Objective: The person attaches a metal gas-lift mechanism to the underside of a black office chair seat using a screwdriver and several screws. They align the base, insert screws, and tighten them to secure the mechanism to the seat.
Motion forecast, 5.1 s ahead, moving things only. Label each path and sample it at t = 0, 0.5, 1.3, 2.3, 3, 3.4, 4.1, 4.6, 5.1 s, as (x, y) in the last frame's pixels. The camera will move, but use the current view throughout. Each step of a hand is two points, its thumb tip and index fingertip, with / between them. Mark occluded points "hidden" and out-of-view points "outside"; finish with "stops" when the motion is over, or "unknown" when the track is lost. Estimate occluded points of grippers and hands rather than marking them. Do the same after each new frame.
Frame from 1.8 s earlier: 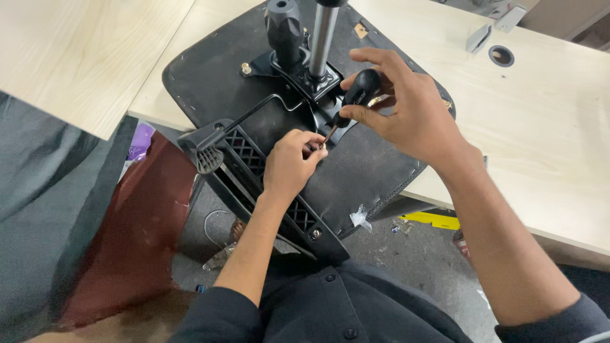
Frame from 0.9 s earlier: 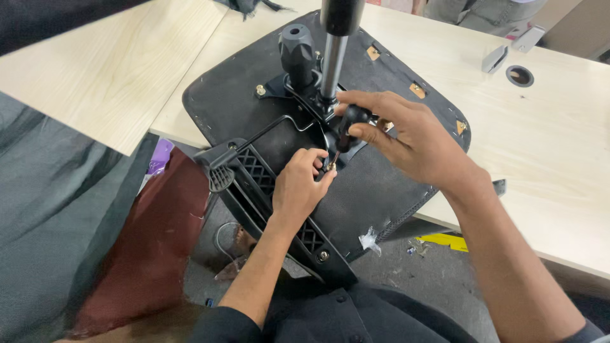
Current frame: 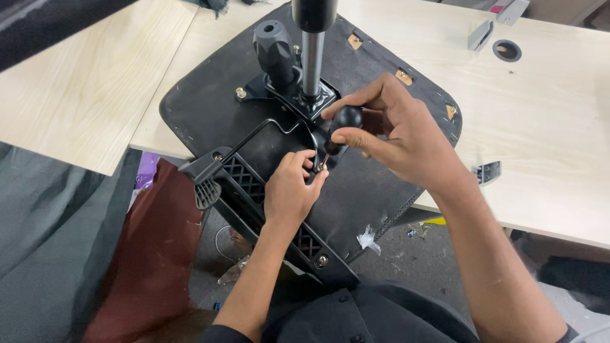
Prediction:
left hand: (327, 175)/(314, 156) (325, 174)/(313, 157) (323, 173)/(318, 164) (323, 172)/(318, 164) (324, 173)/(319, 166) (324, 173)/(320, 165) (324, 172)/(317, 162) (346, 156)/(324, 130) (345, 148)/(331, 118)
right hand: (339, 134)/(350, 110) (337, 138)/(341, 109) (337, 136)/(342, 108) (348, 125)/(328, 108) (346, 133)/(335, 109) (344, 139)/(337, 96) (343, 137)/(333, 114) (331, 151)/(338, 115) (335, 144)/(329, 113)

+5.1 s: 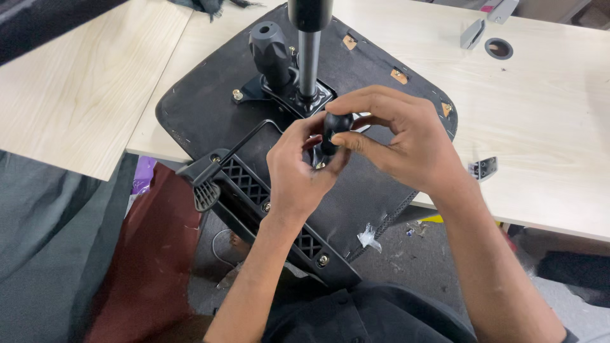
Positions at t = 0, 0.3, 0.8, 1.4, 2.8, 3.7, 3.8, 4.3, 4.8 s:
right hand: (339, 142)/(333, 110) (346, 138)/(337, 104) (348, 132)/(339, 101) (342, 137)/(337, 105) (342, 134)/(332, 104) (341, 137)/(331, 105) (339, 138)/(334, 108) (338, 136)/(337, 106) (339, 141)/(338, 110)

